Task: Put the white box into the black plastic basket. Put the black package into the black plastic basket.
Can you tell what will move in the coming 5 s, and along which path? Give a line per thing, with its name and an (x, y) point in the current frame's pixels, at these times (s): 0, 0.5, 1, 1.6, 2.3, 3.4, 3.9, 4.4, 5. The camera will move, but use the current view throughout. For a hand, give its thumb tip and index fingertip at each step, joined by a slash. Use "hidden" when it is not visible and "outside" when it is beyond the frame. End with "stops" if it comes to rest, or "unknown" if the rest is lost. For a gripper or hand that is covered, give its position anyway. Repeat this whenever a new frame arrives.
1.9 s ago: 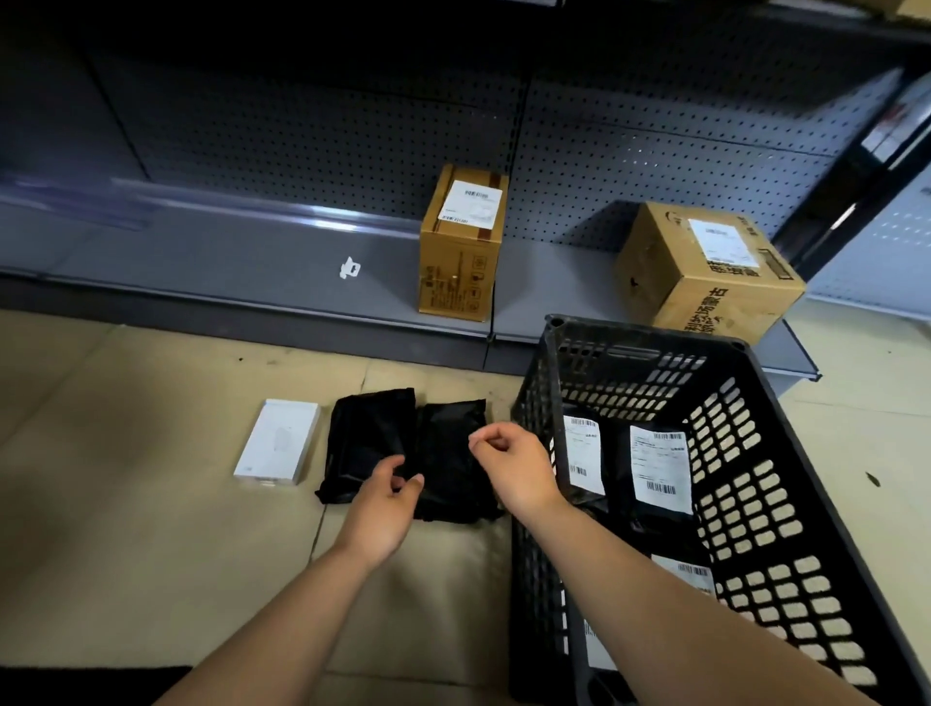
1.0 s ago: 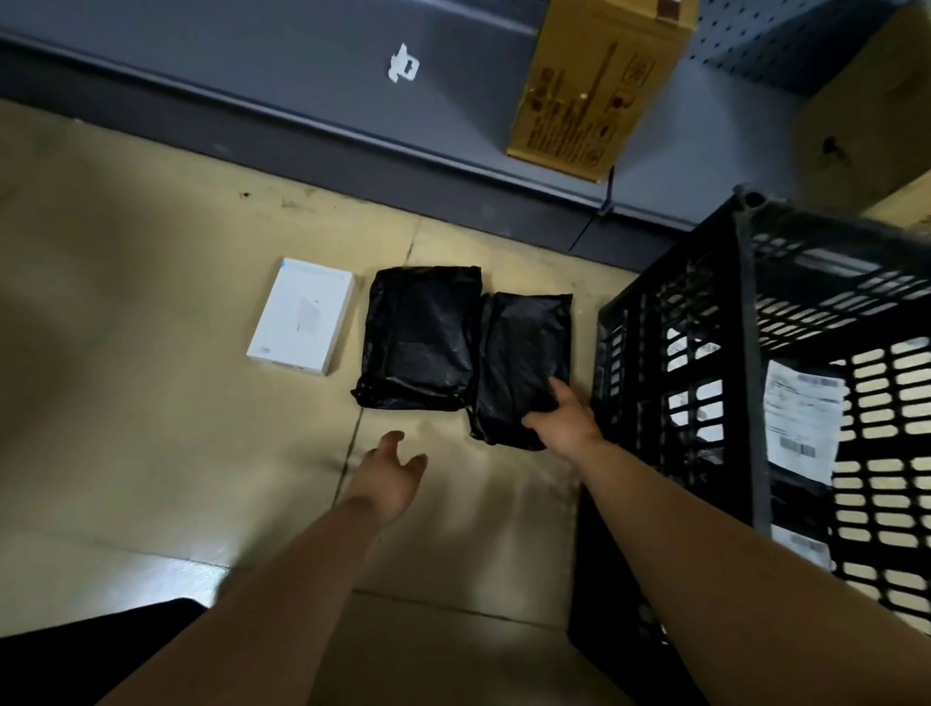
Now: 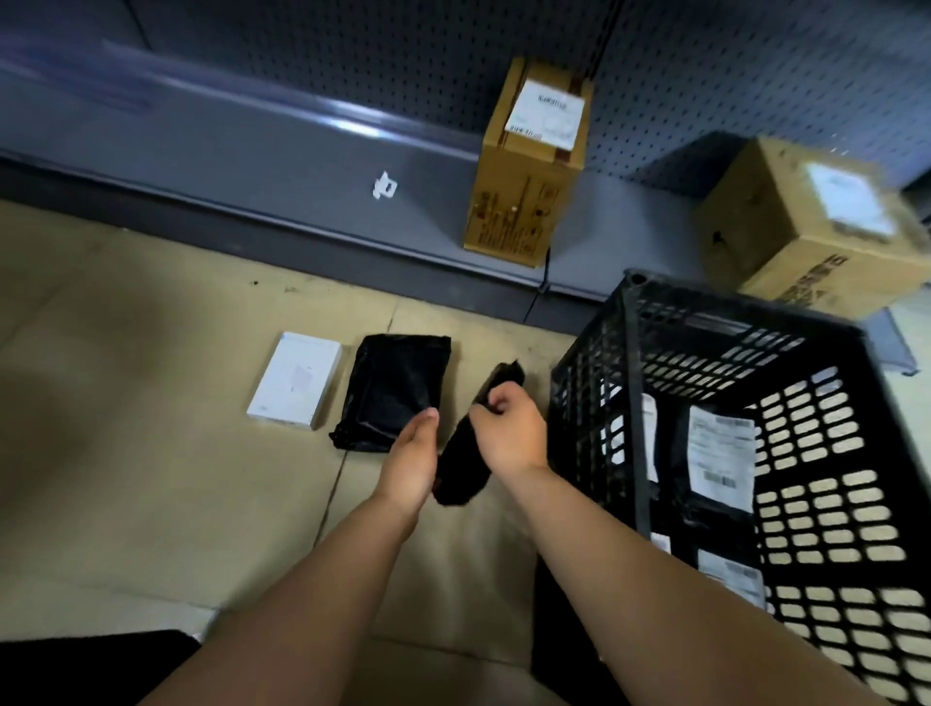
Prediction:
black plastic package with label: (468, 440) (585, 390) (778, 404) (888, 486) (885, 592) (739, 601) (753, 630) (738, 628) (844, 640)
left hand: (437, 407)/(438, 412) (509, 358)/(563, 394) (679, 383)/(694, 400) (708, 434)/(706, 397) (843, 581)/(792, 523) (736, 621)/(691, 606) (733, 604)/(705, 557) (712, 622)/(695, 610) (736, 497)/(717, 467)
right hand: (479, 408)/(486, 411) (533, 480)/(525, 462) (613, 591)/(604, 567) outside (866, 542)/(841, 516) (749, 598)/(770, 594) (699, 557)/(708, 521) (669, 558)/(696, 521) (717, 458)/(723, 441)

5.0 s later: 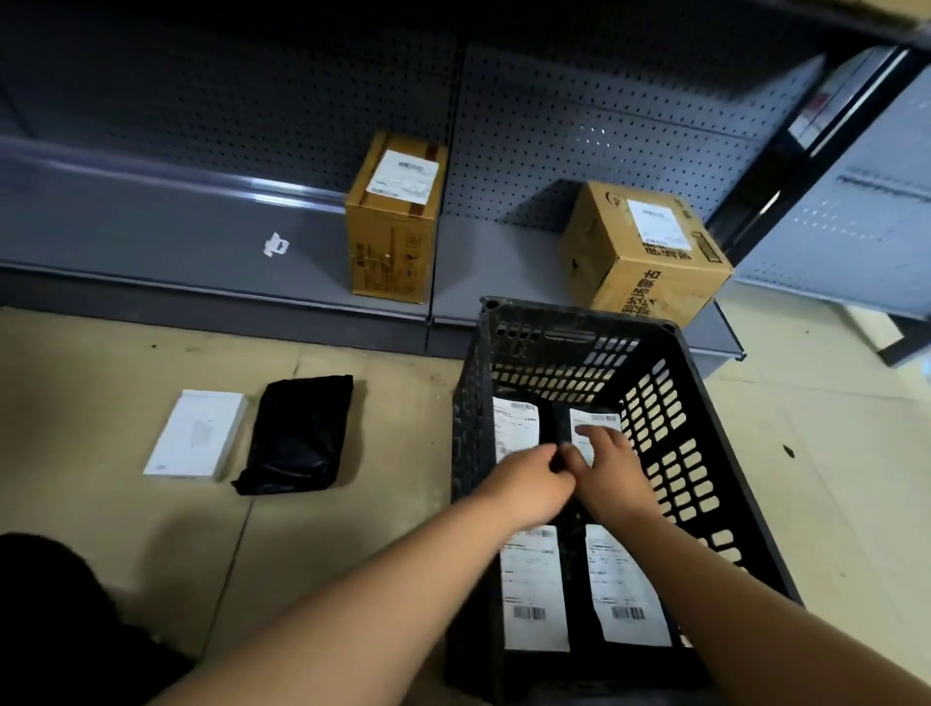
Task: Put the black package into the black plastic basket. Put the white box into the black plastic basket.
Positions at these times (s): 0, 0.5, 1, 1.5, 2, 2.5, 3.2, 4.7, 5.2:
black plastic package with label: (298, 434) (298, 434) (299, 431) (304, 431) (294, 380) (388, 328) (575, 429) (526, 424) (526, 424)
left hand: (565, 471)/(560, 451) (308, 420)/(302, 406) (253, 453)/(249, 442) (267, 465)/(261, 452) (325, 459)/(292, 414) (395, 373)/(391, 356) (498, 383)/(498, 369) (353, 417)/(361, 410) (275, 407)/(284, 416)
right hand: (565, 444)/(576, 430) (357, 432)/(364, 401) (323, 486)/(348, 466) (326, 469)/(332, 480) (292, 393)/(287, 397) (416, 369)/(428, 348) (600, 414)/(614, 424) (470, 351)/(464, 348) (340, 409)/(330, 416)

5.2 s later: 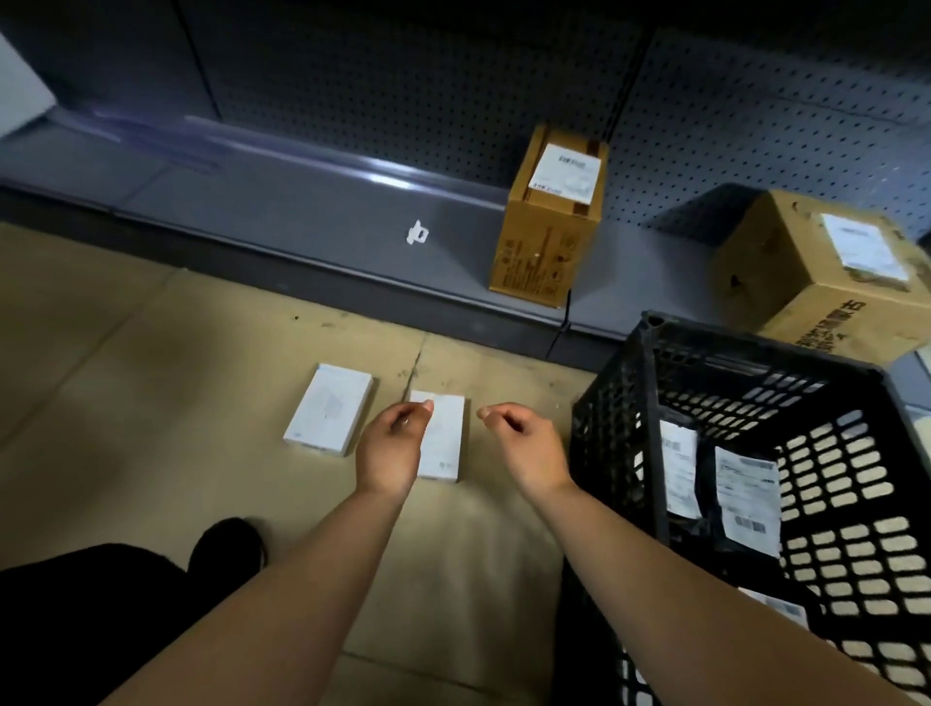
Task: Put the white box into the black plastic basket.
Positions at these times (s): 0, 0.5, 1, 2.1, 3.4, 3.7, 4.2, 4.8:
white box with shipping label: (438, 434) (438, 434) (435, 431) (713, 330) (758, 526) (755, 497) (739, 493) (753, 498)
left hand: (427, 402)/(431, 411) (426, 436)/(401, 423) (430, 448)/(409, 435) (680, 351)/(678, 335) (787, 473)/(742, 457) (757, 474)/(730, 453) (751, 482)/(725, 458) (792, 427)/(758, 396)
right hand: (487, 414)/(476, 419) (455, 453)/(477, 433) (441, 464)/(449, 447) (755, 384)/(762, 332) (834, 533)/(810, 537) (804, 529)/(792, 532) (783, 525)/(783, 522) (828, 464)/(824, 455)

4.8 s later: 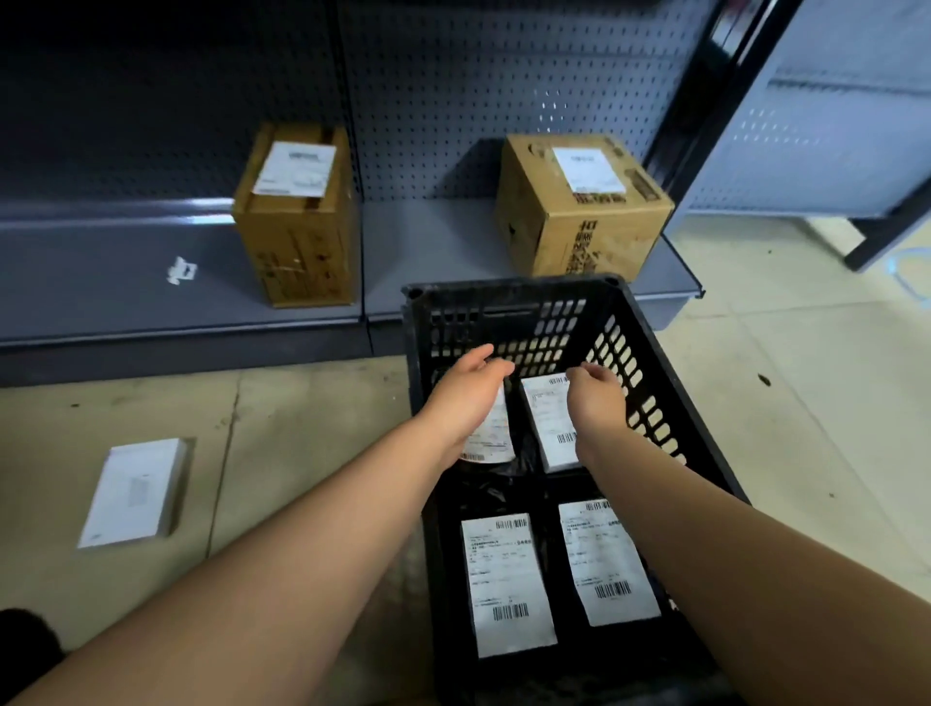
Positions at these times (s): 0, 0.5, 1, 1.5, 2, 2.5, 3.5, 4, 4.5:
plain white box: (134, 492) (134, 492) (134, 492) (134, 492) (142, 489) (192, 452) (457, 369) (550, 550) (507, 575)
left hand: (513, 359)/(496, 338) (294, 352)/(289, 330) (189, 446)/(185, 434) (171, 475)/(158, 471) (183, 519)/(118, 495) (227, 478)/(168, 456) (474, 465)/(425, 363) (560, 555)/(519, 503) (540, 553)/(492, 515)
right hand: (579, 374)/(582, 366) (401, 326)/(414, 309) (268, 426)/(279, 410) (240, 477)/(251, 461) (229, 523)/(246, 505) (237, 495)/(259, 494) (504, 389)/(491, 363) (590, 556)/(569, 549) (549, 575)/(542, 576)

